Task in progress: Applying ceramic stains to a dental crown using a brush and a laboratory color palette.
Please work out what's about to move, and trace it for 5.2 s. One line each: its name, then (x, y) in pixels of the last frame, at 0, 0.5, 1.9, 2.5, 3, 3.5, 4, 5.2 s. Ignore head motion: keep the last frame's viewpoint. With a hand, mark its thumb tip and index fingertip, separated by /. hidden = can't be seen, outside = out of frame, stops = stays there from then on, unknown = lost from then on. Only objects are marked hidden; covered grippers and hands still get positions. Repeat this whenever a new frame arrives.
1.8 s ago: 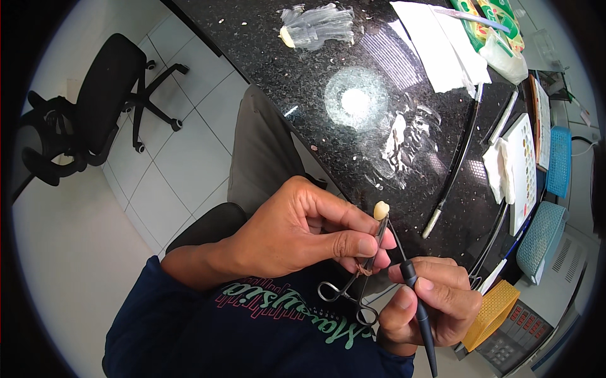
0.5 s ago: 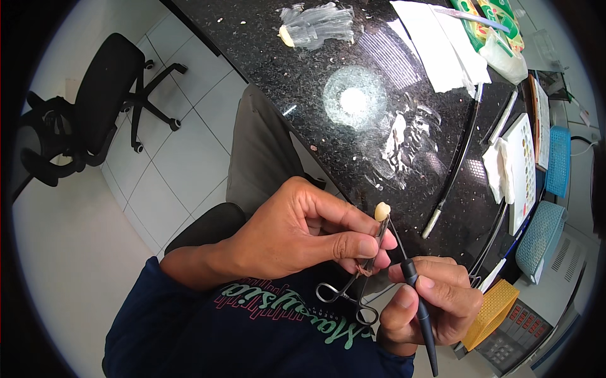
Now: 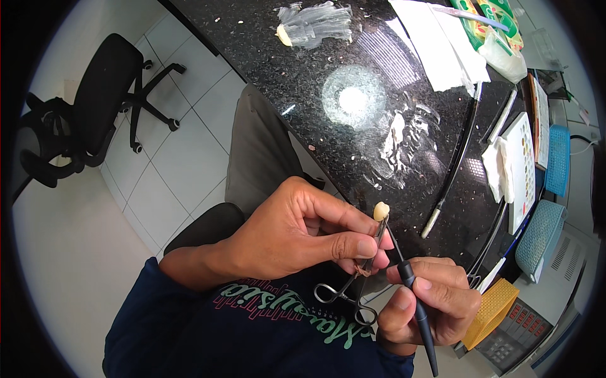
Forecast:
dark-handled fine stain brush: (416, 298) hidden (419, 306) (415, 307) (415, 308) (414, 307) (409, 309) (563, 171)
ivory ceramic dental crown: (381, 211) (381, 211) (393, 221) (396, 223) (395, 224) (386, 220) (376, 217) (305, 232)

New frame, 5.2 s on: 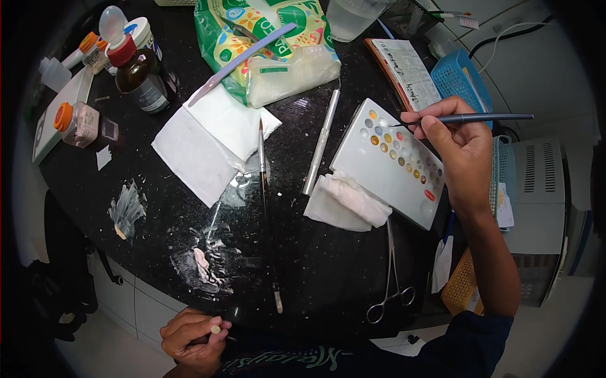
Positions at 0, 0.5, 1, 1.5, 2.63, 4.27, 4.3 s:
dark-handled fine stain brush: (462, 118) (450, 114) (453, 117) (452, 377) (290, 366) stops
ivory ceramic dental crown: (216, 329) (211, 334) (212, 340) (254, 310) stops
left hand: (224, 327)/(214, 323) (218, 326)/(211, 322) (220, 332)/(212, 325) (238, 312)/(225, 305) stops
right hand: (430, 116)/(427, 113) (410, 120)/(407, 119) (413, 125)/(410, 120) (443, 371)/(455, 339) (275, 344)/(280, 356) stops

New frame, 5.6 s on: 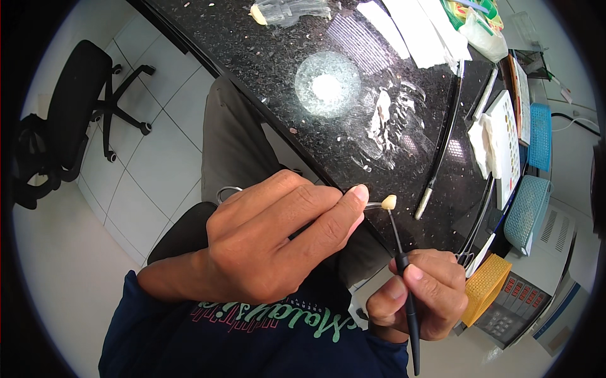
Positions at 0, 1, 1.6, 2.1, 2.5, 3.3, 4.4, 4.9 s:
dark-handled fine stain brush: (408, 291) (411, 290) (410, 291) (409, 292) (410, 294) (413, 292) (493, 278) (521, 278)
ivory ceramic dental crown: (389, 202) (389, 202) (390, 203) (390, 204) (390, 206) hidden (356, 192) (357, 196)
right hand: (382, 263)/(416, 270) (383, 263)/(416, 271) (384, 262)/(414, 272) (376, 266)/(409, 275) (389, 285)/(414, 281) (398, 276)/(421, 275) (481, 265)/(500, 251) (517, 246)/(522, 236)

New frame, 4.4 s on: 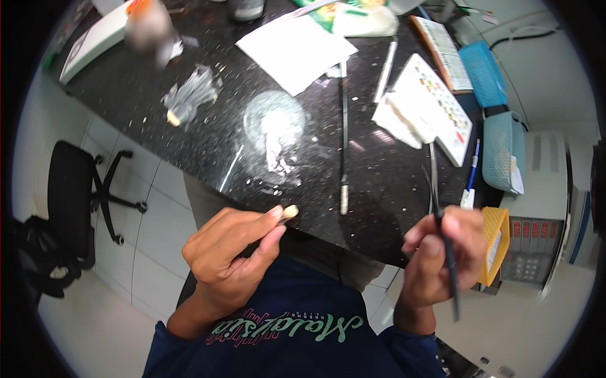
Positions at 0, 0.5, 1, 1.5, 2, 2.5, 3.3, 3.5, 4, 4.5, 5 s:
dark-handled fine stain brush: (445, 244) (504, 227) (483, 258) (541, 259) (503, 87) (478, 78) (480, 80) (484, 83) (485, 88) (487, 90) (548, 236)
ivory ceramic dental crown: (291, 212) (293, 214) (306, 216) (298, 214) (249, 251) (232, 262) (233, 264) (240, 258) (247, 252) (246, 254) (294, 231)
left hand: (275, 227)/(276, 215) (279, 227)/(281, 209) (277, 228)/(281, 212) (285, 230)/(282, 214) (266, 249)/(262, 241) (253, 257)/(243, 250) (253, 256)/(243, 251) (256, 254)/(244, 247) (264, 246)/(253, 241) (262, 249)/(253, 243) (287, 239)/(287, 217)
right hand: (427, 236)/(442, 215) (487, 197)/(489, 185) (475, 232)/(479, 226) (537, 237)/(538, 218) (481, 82)/(475, 79) (456, 80)/(454, 80) (459, 83)/(457, 86) (462, 85)/(460, 84) (456, 88)/(456, 86) (459, 91)/(458, 88) (543, 263)/(545, 222)

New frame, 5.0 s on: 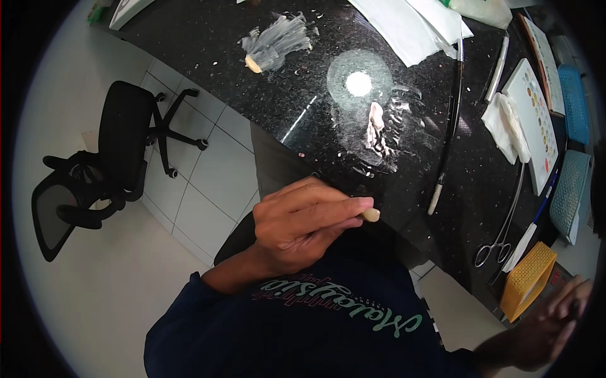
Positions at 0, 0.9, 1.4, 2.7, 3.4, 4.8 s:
dark-handled fine stain brush: hidden (421, 289) (419, 290) (528, 307) (580, 128) (579, 278)
ivory ceramic dental crown: (371, 215) (373, 212) (372, 213) (367, 215) (314, 242) (383, 222)
left hand: (360, 220)/(369, 200) (366, 214)/(366, 199) (365, 215)/(365, 200) (361, 219)/(368, 205) (317, 217)/(325, 218) (365, 217)/(377, 199)

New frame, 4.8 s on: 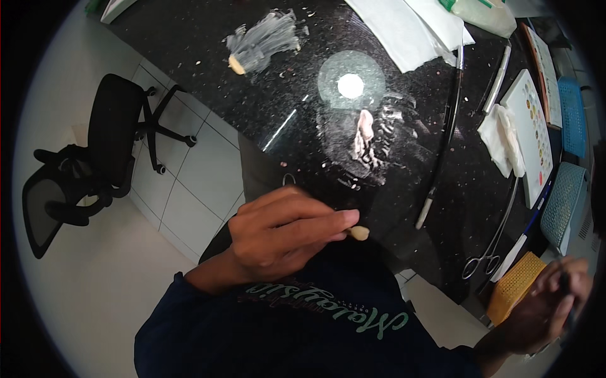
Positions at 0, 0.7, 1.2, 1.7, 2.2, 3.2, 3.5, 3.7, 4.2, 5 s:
dark-handled fine stain brush: (569, 293) (411, 304) (408, 304) (407, 306) (405, 307) (404, 306) (404, 306) (403, 307) (403, 308) (409, 320)
ivory ceramic dental crown: (359, 232) (348, 220) (348, 222) (348, 224) (348, 224) (346, 224) (346, 225) (347, 225) (339, 224) (326, 222)
steel locking forceps: (317, 210) (305, 204) (305, 203) (305, 204) (306, 204) (305, 204) (304, 204) (305, 205) hidden hidden
left hand: (341, 227)/(352, 210) (335, 222)/(339, 209) stops
right hand: (564, 307)/(572, 270) (382, 276)/(406, 278) (374, 277)/(399, 274) (375, 282)/(400, 277) (371, 283)/(393, 276) (381, 286)/(401, 275) (381, 286)/(401, 275) (381, 287)/(400, 278) (365, 285)/(393, 279) (375, 302)/(404, 292)

